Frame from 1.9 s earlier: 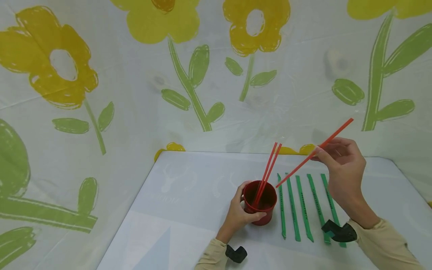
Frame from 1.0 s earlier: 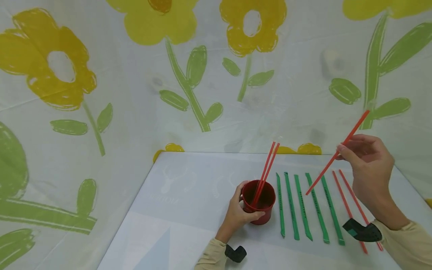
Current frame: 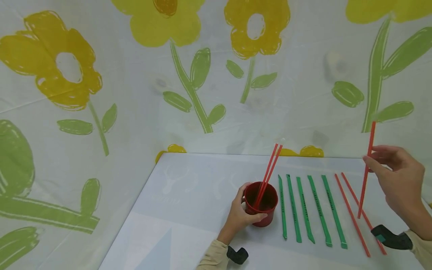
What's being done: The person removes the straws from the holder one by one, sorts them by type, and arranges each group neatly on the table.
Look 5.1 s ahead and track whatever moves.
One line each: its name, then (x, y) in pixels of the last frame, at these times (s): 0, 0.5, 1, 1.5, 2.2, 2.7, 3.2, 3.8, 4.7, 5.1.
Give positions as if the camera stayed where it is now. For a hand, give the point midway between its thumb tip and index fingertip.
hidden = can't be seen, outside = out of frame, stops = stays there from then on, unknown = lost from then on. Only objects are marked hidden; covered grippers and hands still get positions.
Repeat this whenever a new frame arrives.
red straw: (367, 170) (375, 178) (374, 184) (377, 196) (380, 207) (380, 215) stops
right hand: (369, 152) (374, 160) (371, 169) (373, 178) (374, 187) (370, 196) (375, 197) (370, 185) (343, 171) (335, 171)

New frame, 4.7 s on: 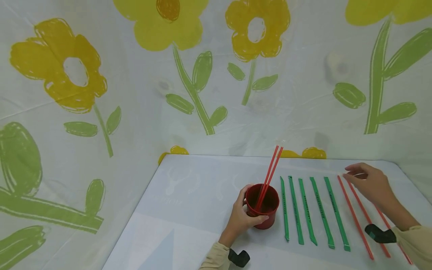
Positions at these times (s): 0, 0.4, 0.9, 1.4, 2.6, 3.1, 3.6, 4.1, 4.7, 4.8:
red straw: (270, 178) (270, 178) (270, 178) (270, 178) (270, 178) (270, 178) (271, 178) (276, 175) (281, 171) (282, 170)
right hand: (344, 172) (336, 172) (324, 173) (309, 175) (281, 171) (275, 169) (274, 170) (280, 166) (286, 161) (287, 160)

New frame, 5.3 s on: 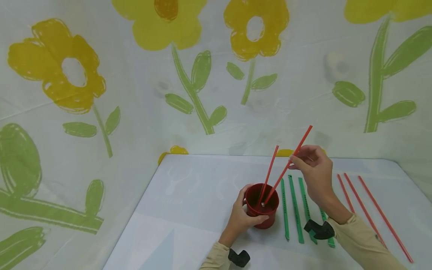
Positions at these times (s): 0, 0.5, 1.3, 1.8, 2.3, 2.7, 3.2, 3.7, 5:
red straw: (288, 165) (297, 158) (328, 148) (343, 150) (355, 156) (364, 157) (373, 161) (383, 167) (396, 189)
right hand: (294, 153) (304, 148) (334, 141) (350, 142) (361, 146) (369, 144) (376, 145) (386, 149) (393, 168)

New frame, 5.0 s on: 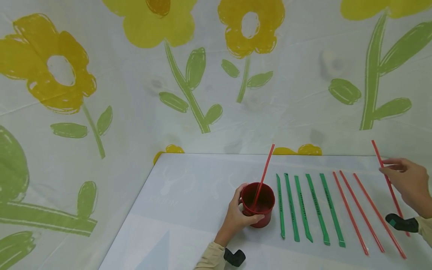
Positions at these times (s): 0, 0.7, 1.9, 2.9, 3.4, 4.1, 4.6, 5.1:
red straw: (390, 187) (391, 199) (391, 212) stops
right hand: (387, 166) (386, 179) (385, 195) (387, 191) (373, 181) (346, 173) (329, 170) (319, 169)

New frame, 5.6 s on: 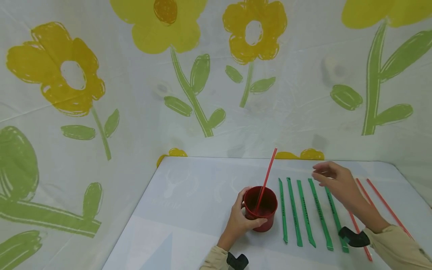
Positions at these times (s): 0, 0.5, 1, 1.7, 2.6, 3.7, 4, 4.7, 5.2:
red straw: (266, 180) (266, 180) (266, 180) (266, 180) (266, 179) (271, 176) (274, 174) (282, 168) (297, 159)
right hand: (313, 170) (303, 169) (293, 169) (280, 167) (270, 166) (275, 163) (280, 159) (291, 149) (308, 142)

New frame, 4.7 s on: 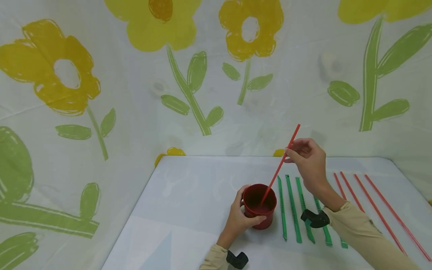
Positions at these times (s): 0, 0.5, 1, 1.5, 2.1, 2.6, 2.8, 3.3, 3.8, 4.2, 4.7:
red straw: (280, 165) (296, 156) (315, 153) (329, 157) (341, 161) (349, 166) (352, 169) (363, 174) (374, 176) (383, 180) (392, 186)
right hand: (289, 146) (306, 139) (328, 137) (343, 137) (351, 140) (357, 145) (359, 146) (370, 149) (378, 150) (380, 153) (386, 159)

